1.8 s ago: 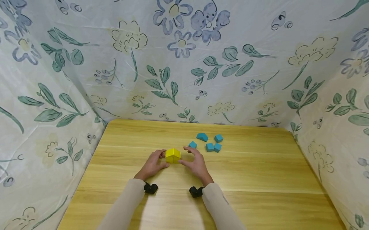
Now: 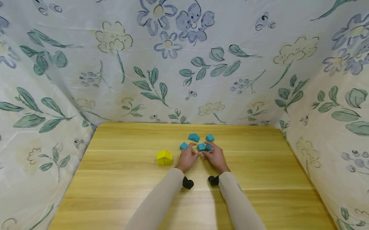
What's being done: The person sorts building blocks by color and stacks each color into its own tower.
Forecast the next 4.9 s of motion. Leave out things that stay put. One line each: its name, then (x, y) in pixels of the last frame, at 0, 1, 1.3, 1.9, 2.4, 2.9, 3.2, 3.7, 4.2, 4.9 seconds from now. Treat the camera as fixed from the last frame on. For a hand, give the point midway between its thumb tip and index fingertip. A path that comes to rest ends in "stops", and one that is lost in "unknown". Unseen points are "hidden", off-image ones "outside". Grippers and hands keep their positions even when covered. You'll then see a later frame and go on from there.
blue cube block: (201, 147) (200, 149) (199, 153) (193, 162) (189, 165) stops
left hand: (202, 148) (202, 150) (201, 153) (196, 163) (192, 166) stops
right hand: (206, 147) (204, 150) (204, 153) (198, 164) (194, 166) (194, 167) (194, 168) (199, 164) (196, 150) (187, 146)

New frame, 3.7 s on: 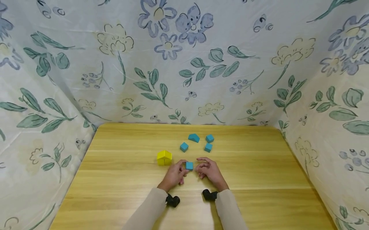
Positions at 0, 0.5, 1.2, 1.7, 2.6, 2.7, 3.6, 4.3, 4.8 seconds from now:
blue cube block: (184, 147) (184, 147) (184, 147) (184, 148) (190, 149) (191, 150) (199, 166) stops
right hand: (199, 164) (196, 150) (187, 146) (186, 149) (193, 149) (194, 150) (202, 167) (200, 168) (200, 168)

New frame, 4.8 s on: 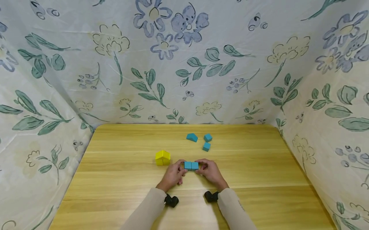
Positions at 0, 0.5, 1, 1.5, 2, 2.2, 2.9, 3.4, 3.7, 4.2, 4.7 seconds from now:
blue cube block: (206, 146) (206, 146) (206, 146) (206, 146) (206, 146) (206, 146) (206, 147) (206, 147) (205, 148) (198, 155) (191, 160)
right hand: (198, 167) (198, 167) (198, 167) (202, 166) (214, 154) (213, 150) (210, 148) (210, 148) (209, 149) (202, 156) (194, 161)

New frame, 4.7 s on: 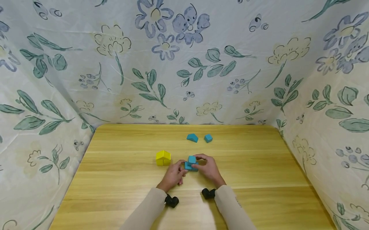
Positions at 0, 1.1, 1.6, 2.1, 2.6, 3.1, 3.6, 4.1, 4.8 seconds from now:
right hand: (195, 162) (192, 165) (192, 165) (192, 165) (204, 161) (216, 146) (212, 139) stops

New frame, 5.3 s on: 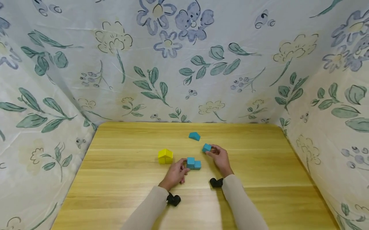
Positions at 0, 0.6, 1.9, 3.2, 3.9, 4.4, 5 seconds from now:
blue cube block: (207, 148) (201, 158) (198, 162) stops
right hand: (210, 148) (205, 159) (202, 162) (202, 138) (199, 136) (199, 137) (201, 139)

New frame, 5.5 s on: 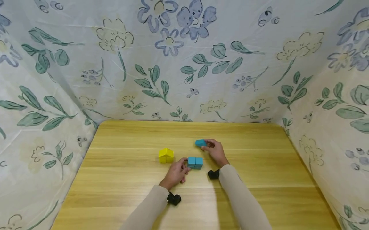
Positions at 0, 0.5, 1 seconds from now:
blue triangular block: (201, 143) (202, 148) (198, 156)
right hand: (205, 144) (207, 149) (204, 157)

